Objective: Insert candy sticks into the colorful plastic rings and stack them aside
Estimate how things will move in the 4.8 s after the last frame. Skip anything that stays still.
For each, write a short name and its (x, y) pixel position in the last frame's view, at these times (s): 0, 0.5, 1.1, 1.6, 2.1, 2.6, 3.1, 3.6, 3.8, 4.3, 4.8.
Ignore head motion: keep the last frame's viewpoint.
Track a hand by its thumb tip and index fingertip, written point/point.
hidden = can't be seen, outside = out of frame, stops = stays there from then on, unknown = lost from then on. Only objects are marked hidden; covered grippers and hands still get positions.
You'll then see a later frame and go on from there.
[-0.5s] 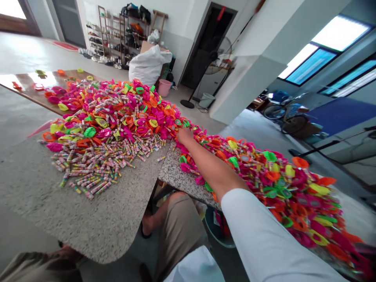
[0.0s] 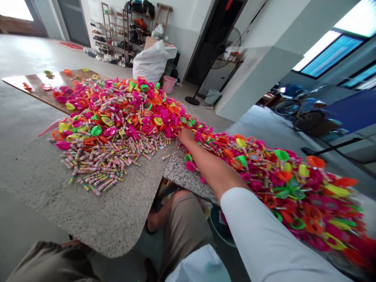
orange plastic ring: hidden (149, 148) (131, 159) (128, 158) (128, 155) (133, 159) (133, 165) (130, 169) stops
wrapped candy stick: hidden hidden (149, 152) (154, 155) (133, 160) (141, 160) (141, 164) (139, 167) stops
right hand: (180, 134)/(181, 133) (149, 149)/(147, 145) (148, 154)/(145, 150) (151, 155)/(151, 156) (130, 163)/(131, 159) (139, 164)/(135, 161) (138, 168)/(134, 166) stops

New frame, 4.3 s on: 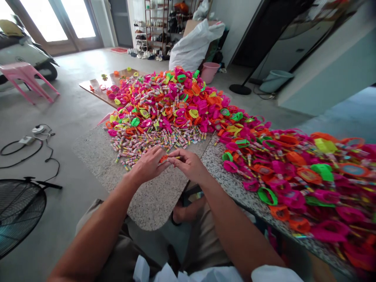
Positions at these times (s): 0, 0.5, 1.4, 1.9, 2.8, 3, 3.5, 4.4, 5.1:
orange plastic ring: hidden hidden hidden hidden hidden hidden (193, 136) (156, 150) (158, 151)
left hand: (171, 162)/(165, 160) (172, 161)/(169, 158) (168, 160)/(168, 155) (172, 160)/(170, 159) (166, 160)/(168, 156) (164, 159)/(166, 156) (164, 158)/(168, 152) (158, 152)/(157, 152) (158, 153)/(160, 150)
right hand: (168, 159)/(168, 158) (169, 159)/(169, 157) (169, 158)/(167, 156) (170, 158)/(169, 156) (241, 122)/(241, 125) (219, 126)/(223, 125) (196, 138)/(197, 138) (179, 141)/(180, 141) (179, 138)/(179, 139)

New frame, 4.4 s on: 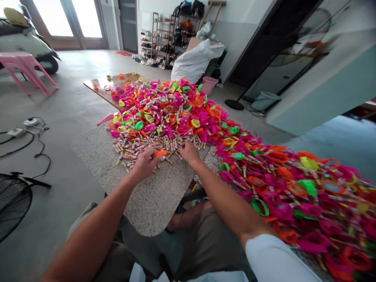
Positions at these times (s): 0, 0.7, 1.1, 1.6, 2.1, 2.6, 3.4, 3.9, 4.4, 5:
orange plastic ring: (160, 154) (163, 156) (158, 152) (163, 153) (166, 153) (164, 156) (165, 159) (164, 161) (167, 164) (169, 165)
wrapped candy stick: hidden hidden (182, 144) (175, 153) (177, 154) (178, 155) (178, 155) (176, 157) (178, 159) (179, 159)
left hand: (162, 157)/(161, 157) (163, 157)/(165, 155) (159, 152)/(161, 153) (169, 157)/(166, 159) (169, 157)/(168, 155) (169, 156)/(169, 155) (172, 160)/(168, 163) (171, 162)/(165, 165) (172, 164)/(173, 161) (172, 165)/(174, 163)
right hand: (180, 147)/(181, 147) (180, 145)/(180, 145) (178, 145)/(179, 147) (172, 154)/(172, 152) (176, 154)/(174, 153) (175, 154)/(174, 154) (175, 153)/(175, 157) (173, 155)/(173, 159) (174, 158)/(175, 163) (174, 160)/(176, 163)

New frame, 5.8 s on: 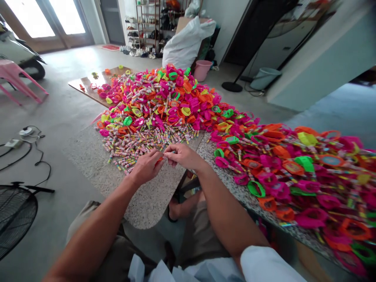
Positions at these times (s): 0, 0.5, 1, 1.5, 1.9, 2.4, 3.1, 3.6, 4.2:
orange plastic ring: (161, 160) (159, 161) (163, 154) (159, 158) (161, 160) (254, 132) hidden hidden hidden
pink plastic ring: hidden hidden hidden hidden hidden hidden hidden (172, 133) (157, 153)
left hand: (163, 161)/(164, 159) (165, 161)/(164, 156) (168, 158)/(169, 152) (168, 161)/(165, 159) (168, 160)/(165, 161) (160, 157)/(161, 145) (158, 159)/(162, 156) (156, 156)/(159, 150) (152, 155)/(151, 148)
right hand: (162, 155)/(165, 157) (165, 157)/(167, 158) (175, 158)/(171, 156) (168, 161)/(166, 159) (170, 162)/(167, 160) (263, 125)/(260, 124) (195, 127)/(198, 126) (177, 139)/(177, 142) (159, 154)/(157, 153)

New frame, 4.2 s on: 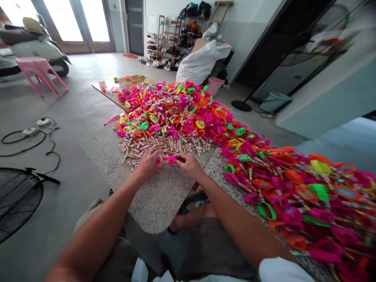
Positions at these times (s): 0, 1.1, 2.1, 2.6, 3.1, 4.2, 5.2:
pink plastic ring: (171, 159) (172, 153) (173, 156) (176, 160) (181, 154) (179, 154) (175, 153)
wrapped candy stick: hidden (187, 150) (183, 154) (183, 156) (188, 152) (184, 156) (184, 160)
left hand: (166, 161)/(166, 153) (169, 156)/(169, 153) (176, 154)/(176, 157) (181, 159)/(177, 151) (182, 162)/(177, 155) (178, 156)/(176, 148) (175, 159)/(176, 146)
right hand: (174, 161)/(170, 159) (185, 150)/(187, 149) (182, 157)/(180, 154) (181, 156)/(179, 159) (186, 154)/(185, 151) (183, 157)/(183, 154) (182, 161)/(178, 157)

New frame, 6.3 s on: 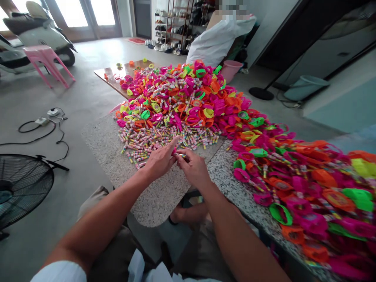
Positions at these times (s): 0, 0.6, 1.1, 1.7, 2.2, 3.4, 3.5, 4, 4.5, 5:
pink plastic ring: hidden hidden hidden hidden hidden (193, 137) (184, 140) (155, 139) (150, 143) (158, 142)
wrapped candy stick: hidden hidden hidden hidden hidden hidden hidden hidden (171, 148) (185, 143)
left hand: (175, 157)/(177, 135) (175, 156)/(175, 133) (175, 157)/(177, 137) (171, 154)/(174, 148) (170, 156)/(175, 154) (172, 154)/(177, 149) (173, 151)/(175, 139) (157, 137)/(153, 138) (153, 140)/(156, 135) (159, 139)/(161, 136)
right hand: (176, 156)/(174, 153) (176, 155)/(174, 152) (175, 155)/(173, 153) (335, 146)/(333, 145) (248, 133)/(246, 133) (195, 139)/(197, 136) (188, 142)/(191, 139) (179, 139)/(179, 141) (170, 149)/(170, 149) (180, 144)/(184, 144)

